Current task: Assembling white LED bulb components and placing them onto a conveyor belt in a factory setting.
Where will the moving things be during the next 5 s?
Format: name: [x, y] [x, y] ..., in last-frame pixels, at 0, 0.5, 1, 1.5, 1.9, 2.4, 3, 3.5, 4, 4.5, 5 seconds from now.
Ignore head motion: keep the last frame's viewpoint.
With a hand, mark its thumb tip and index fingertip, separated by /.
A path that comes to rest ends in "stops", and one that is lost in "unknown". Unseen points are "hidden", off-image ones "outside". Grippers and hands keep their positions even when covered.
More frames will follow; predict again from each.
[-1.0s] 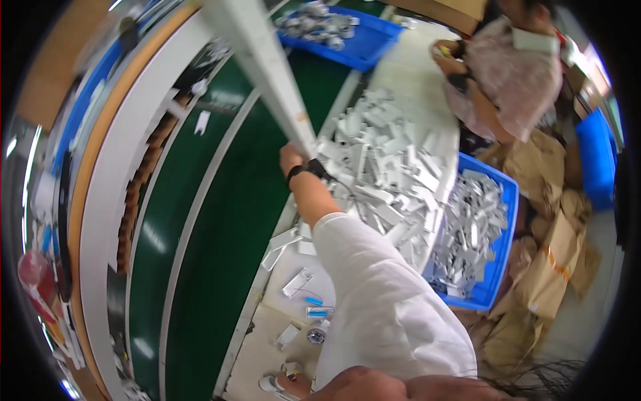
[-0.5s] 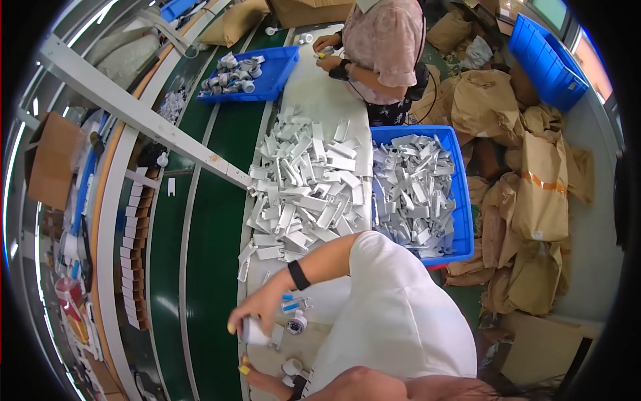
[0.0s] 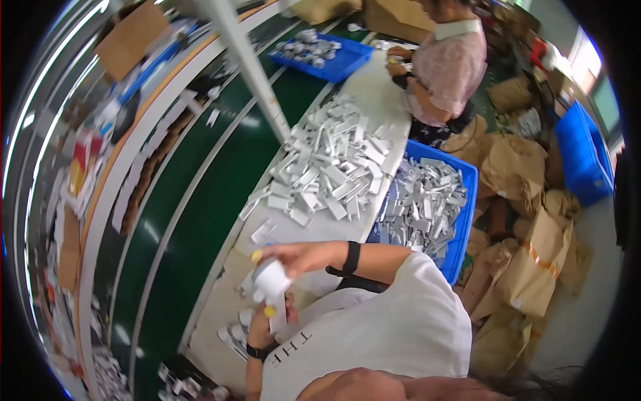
white round fan head: [271, 279] [282, 270] [274, 280] [284, 287] [304, 291] [260, 278] [231, 293] [242, 292] [219, 308] [221, 292] [267, 313]
white fan handle with blue battery: [277, 313] [274, 309] [276, 312] [287, 300] [305, 303] [285, 307] [268, 284] [264, 280] [252, 289] [258, 276] [274, 328]
white plastic handle cover: [298, 216] [298, 216] [298, 216] [298, 216] [298, 216] [294, 222] [290, 230] [273, 258] [252, 295] [259, 282] hidden
left hand: [271, 302]/[285, 291] [267, 299]/[269, 289] [272, 298]/[272, 294] [296, 304]/[285, 297] [308, 311]/[299, 304] [273, 292]/[279, 290] [244, 292]/[246, 283] [255, 288]/[251, 279] [233, 301]/[232, 292] [235, 287]/[236, 277] [274, 327]/[268, 327]
right hand: [291, 278]/[253, 259] [292, 279]/[273, 249] [294, 288]/[264, 258] [301, 293]/[268, 278] [313, 296]/[285, 288] [283, 242]/[282, 233] [282, 235]/[280, 227] [265, 291]/[242, 276] [264, 289]/[270, 287] [268, 286]/[271, 281] [315, 289]/[311, 281]

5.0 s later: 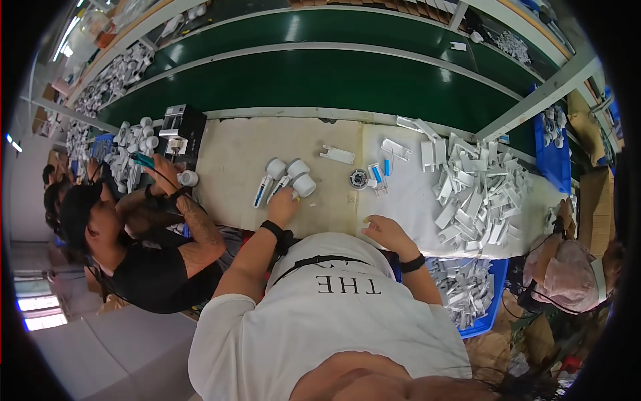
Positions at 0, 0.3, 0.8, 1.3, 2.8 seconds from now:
white round fan head: [304, 185] [300, 185] [286, 179] [252, 160] [250, 158]
white fan handle with blue battery: [291, 198] [285, 192] hidden hidden [239, 180]
white handheld fan: [270, 178] [271, 172] [261, 166] [228, 169] [223, 168]
white handheld fan: [288, 177] [292, 171] [283, 164] [244, 152] [236, 154]
white round fan head: [359, 179] [359, 179] [359, 179] [359, 179] [384, 198]
white fan handle with blue battery: [377, 175] [377, 175] [377, 175] [377, 175] [331, 209]
left hand: [296, 200]/[292, 194] [286, 193]/[279, 180] [274, 186]/[263, 172] [262, 172]/[251, 157] [338, 175]/[354, 187]
right hand: [365, 231]/[367, 221] [367, 233]/[369, 223] [370, 242]/[373, 234] [375, 201]/[384, 187] [400, 198]/[390, 178]

